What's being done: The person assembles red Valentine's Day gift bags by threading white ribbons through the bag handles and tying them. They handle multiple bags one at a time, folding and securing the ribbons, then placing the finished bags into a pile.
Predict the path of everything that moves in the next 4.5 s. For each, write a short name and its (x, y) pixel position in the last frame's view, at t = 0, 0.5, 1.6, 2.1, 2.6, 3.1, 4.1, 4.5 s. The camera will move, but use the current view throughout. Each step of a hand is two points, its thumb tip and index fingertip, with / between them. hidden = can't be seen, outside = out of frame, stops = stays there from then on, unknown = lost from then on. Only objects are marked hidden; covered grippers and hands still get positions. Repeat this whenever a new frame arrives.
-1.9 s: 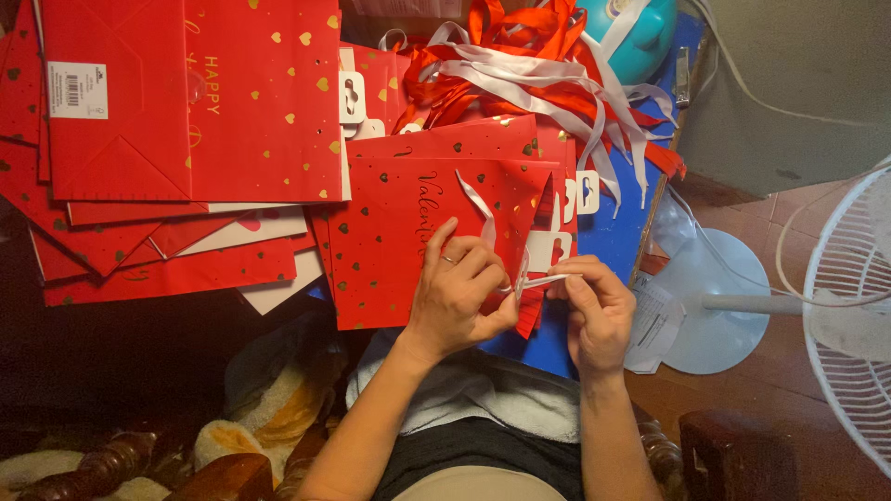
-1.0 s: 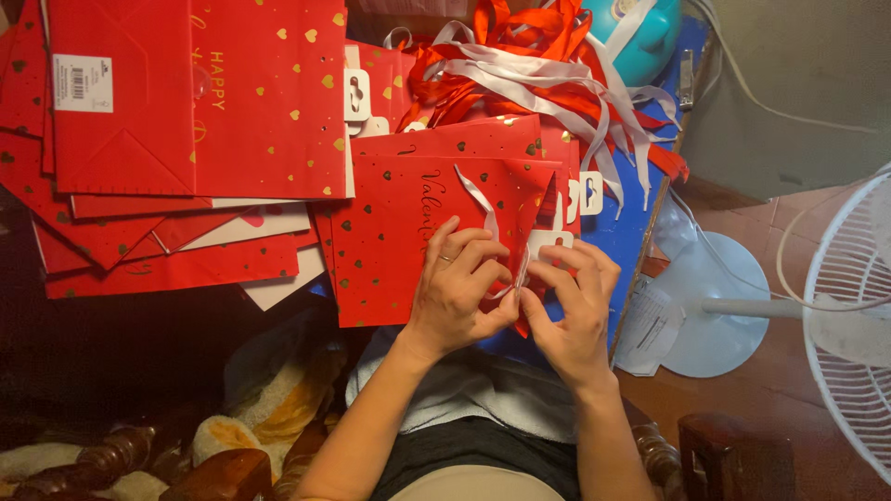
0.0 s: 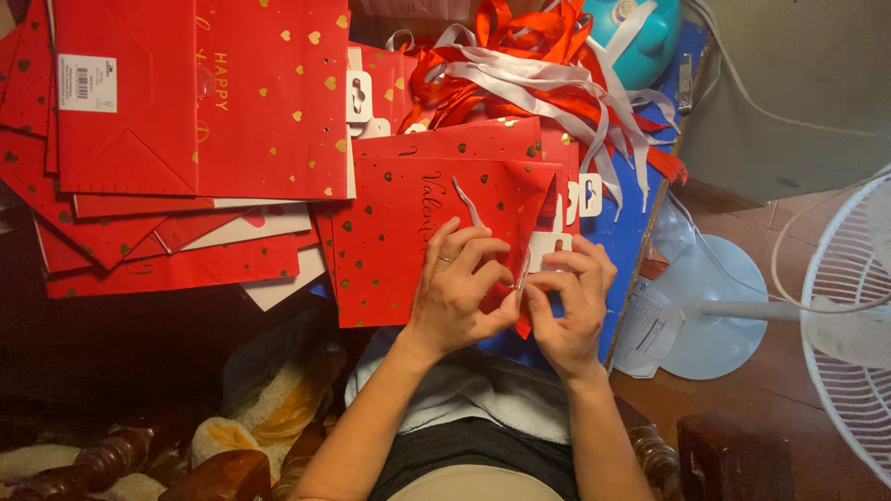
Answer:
white ribbon handle: (523, 281) (528, 279) (605, 235) (605, 237) (606, 237) (605, 236) (621, 64) (593, 101)
left hand: (515, 295)/(501, 282) (514, 294)/(500, 281) (505, 300)/(506, 283) (505, 295)/(503, 288) (508, 293)/(510, 287) (505, 302)/(503, 301) (514, 288)/(507, 273) (507, 293)/(501, 275)
right hand: (526, 288)/(533, 281) (527, 284)/(534, 277) (525, 293)/(532, 284) (535, 282)/(535, 275) (536, 292)/(541, 274) (539, 294)/(540, 276) (643, 32)/(650, 4) (601, 195)/(625, 136)

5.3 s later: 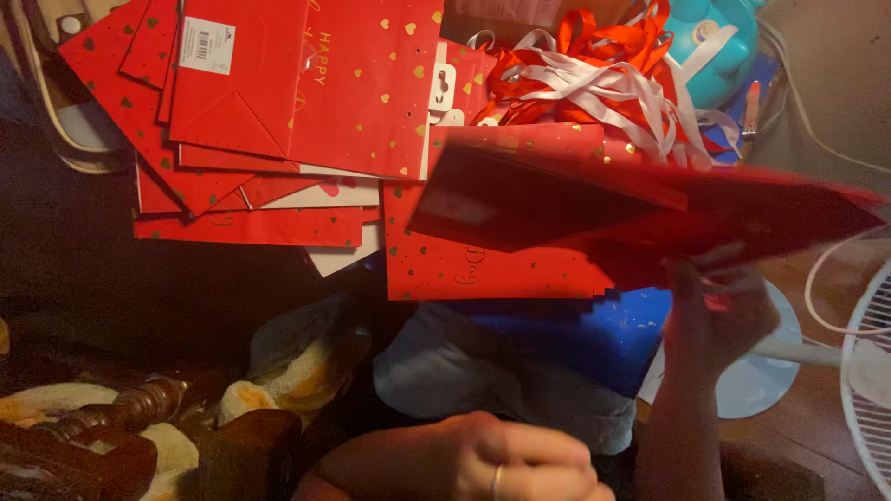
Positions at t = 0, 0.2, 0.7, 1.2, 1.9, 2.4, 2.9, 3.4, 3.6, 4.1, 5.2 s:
red Valentine's gift bag with gold hearts: (633, 209) (515, 164) (490, 184) (479, 193) (476, 208) (466, 222) stops
white ribbon handle: (592, 232) (599, 223) (561, 226) (540, 233) (529, 246) (522, 251) (517, 250) (514, 236) (525, 249) (529, 240) (512, 256)
left hand: (603, 498)/(614, 500) (549, 306)/(543, 303) (563, 222)/(554, 211) (539, 232)/(530, 232) (525, 240)/(516, 241) (517, 235)/(512, 236) (535, 251)/(529, 226) (531, 229)/(525, 215) (555, 253)/(544, 232) (551, 253)/(539, 225) (550, 254)/(538, 237)
right hand: (682, 265)/(692, 271) (593, 242)/(590, 242) (581, 243)/(587, 213) (554, 228)/(556, 216) (555, 229)/(562, 230) (595, 279)/(590, 266) (556, 253)/(559, 238) (564, 251)/(559, 245) (562, 254)/(561, 251) (547, 263)/(564, 259) (547, 262)/(563, 256)

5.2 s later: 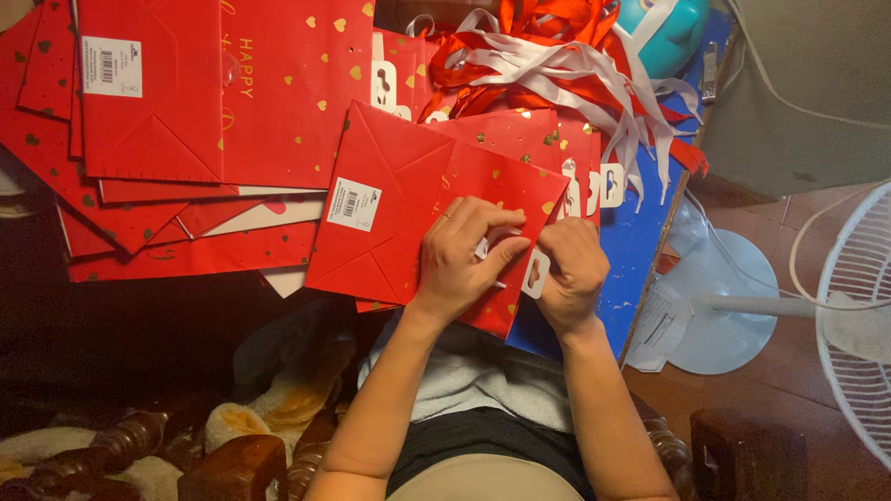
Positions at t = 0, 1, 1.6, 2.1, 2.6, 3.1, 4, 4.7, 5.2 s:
red Valentine's gift bag with gold hearts: (434, 217) (436, 216) (435, 216) (435, 216) (435, 216) (435, 215) (435, 216) (415, 199) (416, 199)
white ribbon handle: (483, 248) (475, 246) (482, 246) (482, 246) (482, 246) (473, 242) (470, 209) (452, 180) (517, 234)
left hand: (521, 242)/(508, 226) (512, 230)/(501, 222) (517, 233)/(505, 232) (515, 228)/(504, 229) (513, 231)/(503, 231) (503, 222)/(490, 221) (505, 277)/(500, 267) (520, 250)/(490, 238) (509, 241)/(497, 233)
right hand: (521, 248)/(536, 241) (524, 246)/(533, 238) (525, 242)/(534, 236) (526, 236)/(535, 228) (530, 238)/(534, 235) (528, 234)/(535, 229) (552, 232)/(561, 206) (522, 246)/(523, 233) (570, 226)/(580, 224)

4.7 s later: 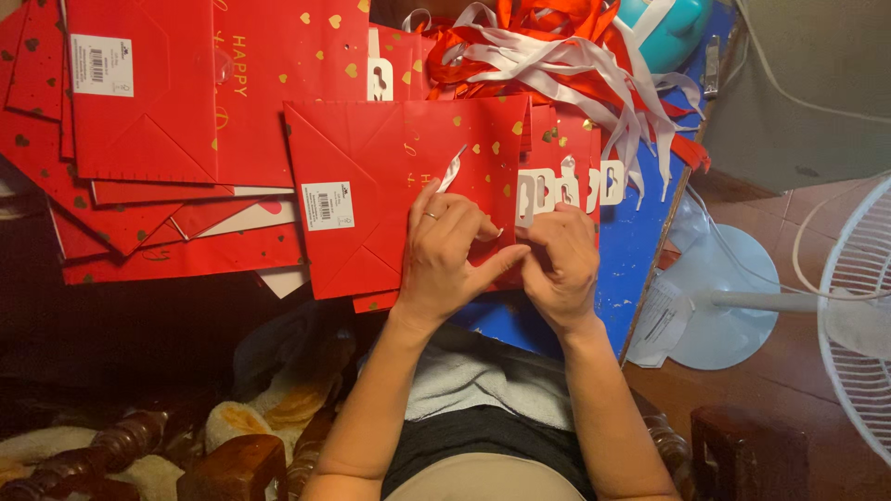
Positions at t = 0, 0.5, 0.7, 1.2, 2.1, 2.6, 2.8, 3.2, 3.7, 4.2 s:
white ribbon handle: (451, 177) (516, 231) (512, 232) (503, 242) (513, 236) (535, 253) (545, 254) (533, 253) stops
left hand: (519, 248)/(489, 235) (509, 238)/(496, 231) (509, 238)/(498, 228) (509, 242)/(499, 232) (507, 244)/(496, 234) (510, 243)/(498, 231) (509, 243)/(498, 233) (509, 242)/(499, 232) (515, 247)/(503, 227) (500, 241)/(503, 228)
right hand: (522, 244)/(522, 230) (570, 223)/(579, 221) (528, 235)/(537, 220) (538, 229)/(551, 215) (521, 238)/(527, 231) (519, 245)/(522, 229) (538, 234)/(543, 225) (517, 244)/(525, 228) stops

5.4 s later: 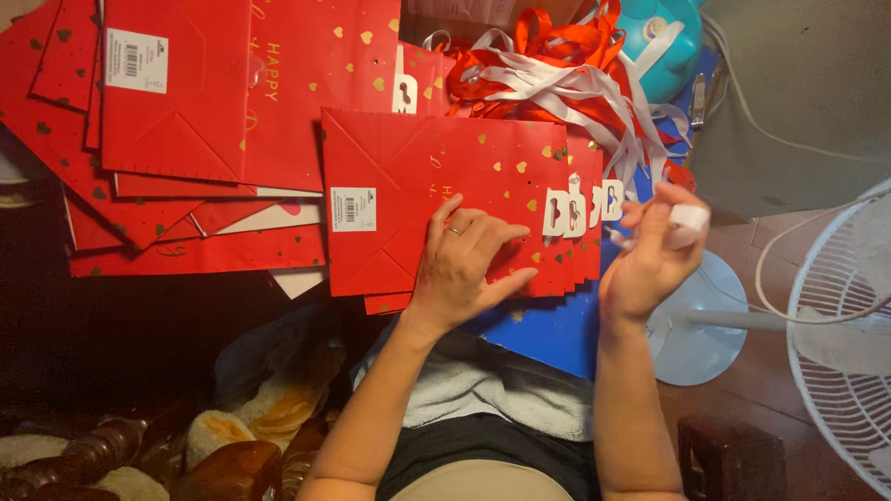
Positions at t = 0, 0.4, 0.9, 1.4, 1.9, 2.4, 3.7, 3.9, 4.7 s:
red Valentine's gift bag with gold hearts: (445, 205) (450, 205) (443, 203) (398, 104) (241, 74) stops
white ribbon handle: (679, 223) (597, 126) (565, 91) hidden hidden hidden hidden hidden hidden
red Valentine's gift bag with gold hearts: hidden hidden hidden (454, 272) (467, 219) (438, 228) (422, 233) (423, 232) (418, 238)
white ribbon handle: hidden hidden hidden hidden hidden (522, 227) (496, 242) (491, 246) (464, 238)
left hand: (530, 273)/(521, 231) (535, 297)/(540, 219) (530, 277)/(528, 261) (497, 290)/(479, 306) (509, 251)/(512, 221) (496, 264)/(485, 212) (499, 239)/(490, 237) (497, 237)/(486, 235) (497, 234)/(482, 207)
right hand: (661, 203)/(662, 194) (576, 139)/(606, 85) (540, 271)/(553, 215) (517, 207)/(517, 185) (523, 194)/(523, 160) (555, 207)/(561, 175) (488, 245)/(501, 223) (505, 238)/(513, 225) (498, 242)/(504, 218)

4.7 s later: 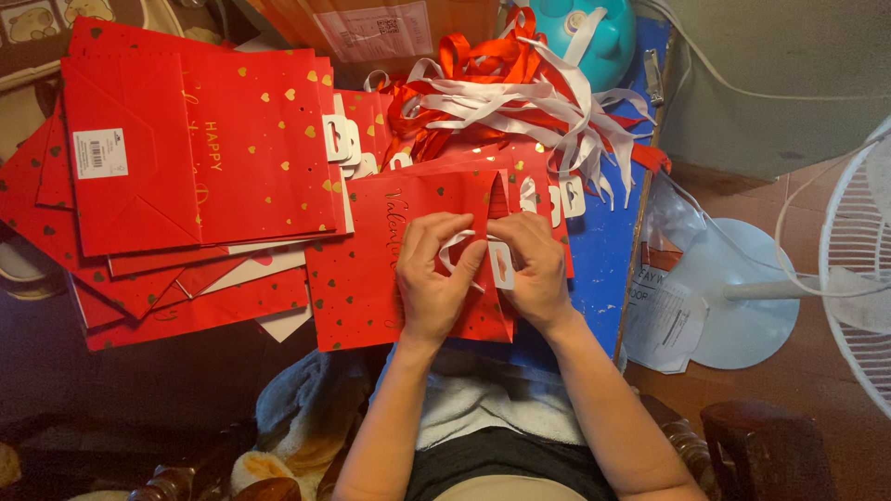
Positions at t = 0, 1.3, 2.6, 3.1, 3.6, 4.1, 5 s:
white ribbon handle: (448, 253) (457, 256) (464, 267) (449, 253) (449, 260) (458, 263) (458, 260)
left hand: (480, 245)/(460, 221) (473, 234)/(468, 229) (479, 239)/(477, 222) (443, 236)/(439, 225) (461, 232)/(457, 228) (477, 234)/(471, 229) (457, 232)/(460, 226)

